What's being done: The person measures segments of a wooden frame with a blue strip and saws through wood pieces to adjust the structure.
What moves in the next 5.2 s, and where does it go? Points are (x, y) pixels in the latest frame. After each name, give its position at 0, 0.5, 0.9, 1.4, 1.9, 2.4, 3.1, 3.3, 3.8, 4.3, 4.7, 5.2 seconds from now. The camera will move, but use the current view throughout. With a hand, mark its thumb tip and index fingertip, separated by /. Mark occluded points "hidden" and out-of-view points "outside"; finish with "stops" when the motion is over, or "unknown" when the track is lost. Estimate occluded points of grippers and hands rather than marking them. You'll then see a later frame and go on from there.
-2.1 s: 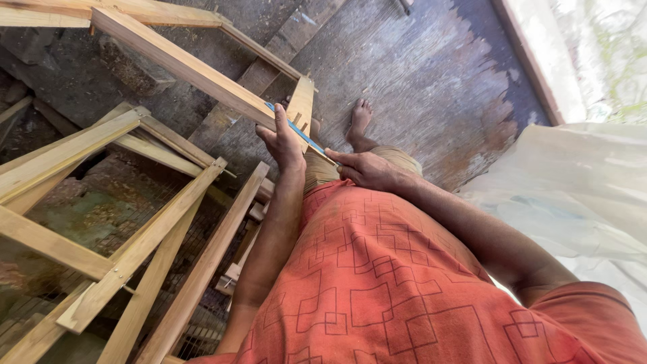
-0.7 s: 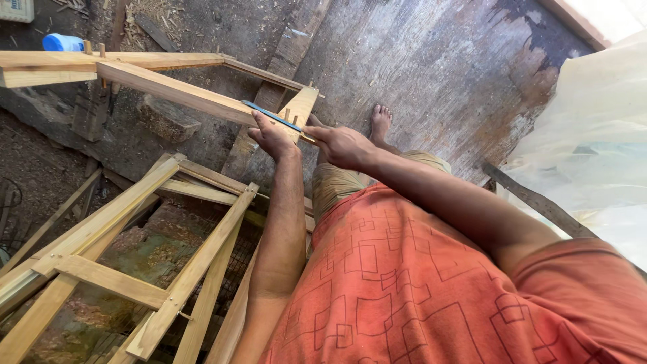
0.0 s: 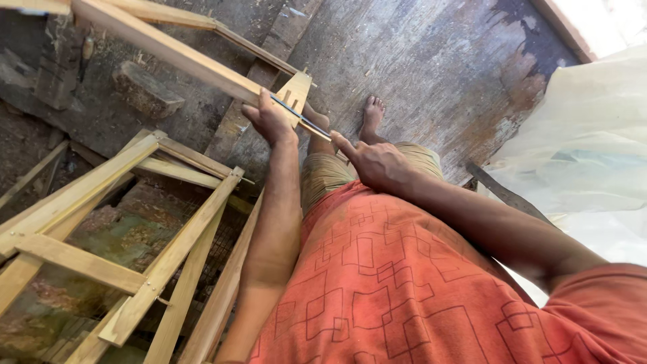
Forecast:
wooden frame with dowel pegs: (187, 59) (188, 81) (200, 86) (194, 72) (181, 59) (183, 58) (175, 64) (174, 60) (174, 62) (178, 65) stops
blue hacksaw blade: (301, 118) (311, 138) (313, 144) (312, 133) (281, 106) (274, 99) (292, 124) (267, 98) (273, 104) (291, 117) (288, 114) (280, 104)
left hand: (262, 92)/(253, 96) (274, 102)/(254, 108) (282, 112)/(254, 121) (263, 101)/(237, 105) (266, 98)/(241, 101) (263, 94)/(243, 101) (214, 64)/(233, 78) (221, 65)/(234, 81) (218, 62)/(233, 79) (220, 66)/(237, 80) stops
right hand: (358, 156)/(333, 130) (365, 172)/(335, 144) (356, 167)/(324, 144) (354, 156)/(344, 139) (339, 145)/(314, 121) (324, 142)/(304, 119) (349, 164)/(323, 141) (323, 143)/(298, 119) (325, 148)/(303, 125) (332, 153)/(325, 139) (324, 148)/(321, 138) (316, 138)/(313, 131)

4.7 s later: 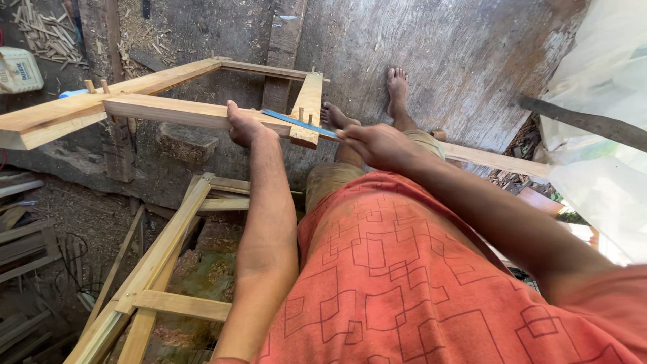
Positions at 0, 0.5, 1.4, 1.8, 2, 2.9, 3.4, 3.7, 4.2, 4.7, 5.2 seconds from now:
wooden frame with dowel pegs: (194, 113) (194, 111) (195, 107) (196, 108) (191, 111) (192, 110) (182, 112) (181, 112) (187, 100) stops
blue hacksaw blade: (300, 123) (290, 116) (287, 114) (304, 120) (299, 125) (301, 124) (295, 128) (271, 120) (273, 108) (279, 111) (281, 111)
left hand: (229, 101)/(242, 111) (230, 97)/(244, 110) (232, 95)/(247, 110) (231, 94)/(244, 108) (224, 99)/(239, 110) (225, 98)/(241, 112) (214, 100)/(225, 112) (212, 100)/(227, 113) (220, 89)/(237, 100) stops
right hand: (344, 143)/(339, 135) (334, 136)/(329, 130) (331, 134)/(328, 128) (349, 143)/(344, 133) (346, 151)/(338, 139) (346, 149)/(345, 142) (349, 152)/(342, 143) (321, 144)/(316, 136) (320, 132)/(317, 124) (325, 134)/(323, 130) (326, 135)/(325, 129)

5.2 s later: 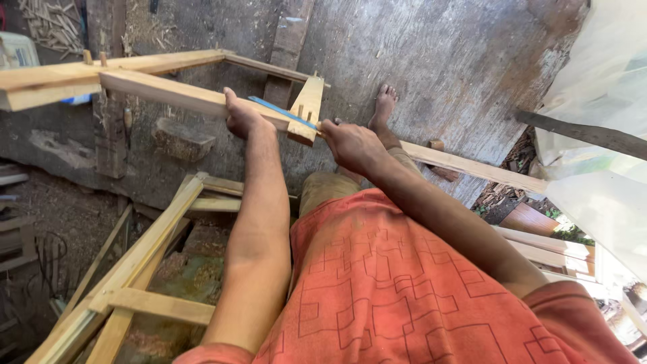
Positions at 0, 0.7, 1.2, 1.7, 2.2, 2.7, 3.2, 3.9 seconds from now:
blue hacksaw blade: (284, 112) (316, 133) (317, 130) (301, 122) (297, 121) (300, 121) (289, 115) (318, 132)
right hand: (327, 138)/(326, 132) (361, 167)/(356, 154) (362, 162)/(358, 151) (352, 147)/(345, 136) (347, 144)/(339, 134) (349, 144)/(344, 134) (337, 135)/(338, 130) (368, 151)/(366, 143)

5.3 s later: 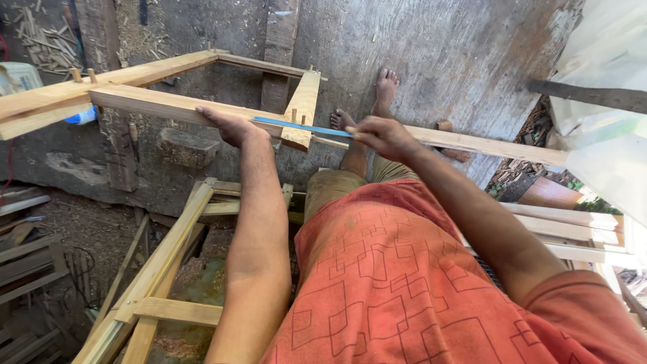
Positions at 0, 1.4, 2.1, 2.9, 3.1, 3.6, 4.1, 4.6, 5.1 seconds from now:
wooden frame with dowel pegs: (182, 109) (190, 101) (192, 102) (194, 105) (191, 109) (191, 107) (183, 107) (227, 91) (233, 117)
blue hacksaw blade: (303, 127) (291, 114) (289, 117) (296, 122) (295, 124) (305, 125) (309, 121) (314, 101) (307, 91)
left hand: (202, 110)/(225, 121) (214, 99)/(239, 112) (226, 90)/(246, 108) (229, 93)/(243, 110) (223, 97)/(240, 110) (221, 94)/(239, 108) (212, 95)/(232, 110) (264, 80)/(278, 92) (276, 89)/(291, 89)
right hand: (356, 138)/(351, 131) (350, 143)/(326, 126) (345, 150)/(321, 129) (360, 150)/(332, 132) (348, 150)/(332, 139) (354, 143)/(345, 135) (361, 137)/(362, 134) (348, 108)/(343, 105) (346, 83)/(341, 78)

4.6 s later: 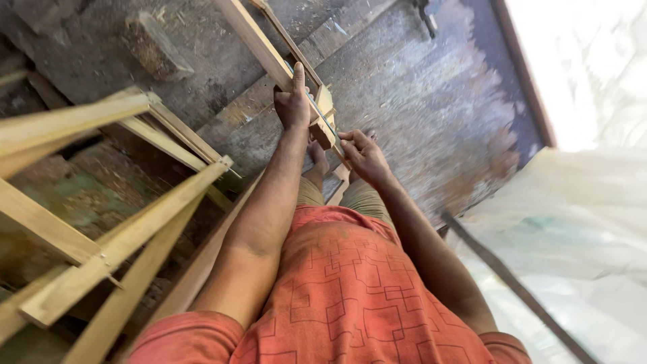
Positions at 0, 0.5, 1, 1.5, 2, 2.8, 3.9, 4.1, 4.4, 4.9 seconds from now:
wooden frame with dowel pegs: (258, 42) (241, 66) (258, 65) (261, 69) (257, 71) (259, 70) (248, 73) (244, 70) (247, 70) (255, 70)
blue hacksaw blade: (321, 116) (327, 106) (351, 112) (349, 110) (343, 110) (363, 117) (334, 102) (346, 108) (331, 99) (337, 97)
left hand: (299, 66)/(295, 82) (299, 79)/(307, 90) (307, 73)/(301, 90) (300, 67)/(300, 87) (297, 69)/(294, 87) (295, 64)/(289, 84) (286, 65)/(288, 85) (284, 66)/(285, 85) (286, 66)/(289, 83) (290, 65)/(294, 83)
right hand: (342, 143)/(339, 137) (360, 127)/(358, 120) (382, 130)/(384, 128) (377, 123)/(375, 123) (374, 122)/(376, 126) (408, 138)/(405, 137) (367, 117)/(366, 118) (384, 126)/(381, 122) (365, 118)/(362, 112) (369, 112)/(371, 112)

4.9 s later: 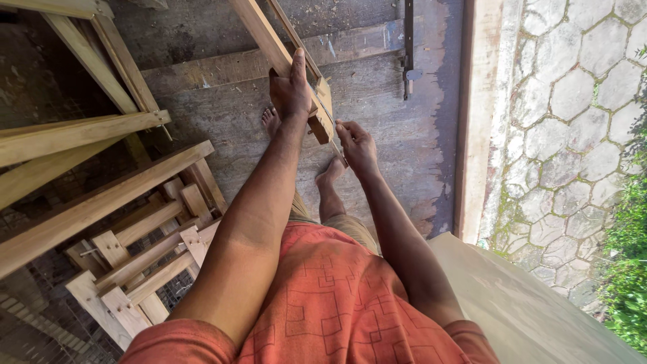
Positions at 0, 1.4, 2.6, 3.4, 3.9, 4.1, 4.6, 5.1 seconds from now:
wooden frame with dowel pegs: (263, 33) (282, 30) (290, 33) (299, 26) (298, 29) (297, 27) (288, 24) (279, 25)
blue hacksaw blade: (321, 105) (318, 137) (319, 126) (318, 126) (324, 131) (320, 127) (314, 129) (313, 133)
left hand: (300, 53)/(290, 68) (306, 92)/(322, 91) (313, 99)/(331, 80) (316, 113)/(338, 84) (315, 108)/(332, 84) (314, 116)/(335, 81) (309, 123)/(331, 80) (302, 116)/(325, 79)
right hand: (341, 134)/(342, 134) (342, 180)/(333, 152) (337, 145)/(329, 134) (334, 140)/(323, 131) (349, 154)/(335, 138) (339, 146)/(328, 135) (335, 147)/(322, 130) (350, 163)/(331, 143)

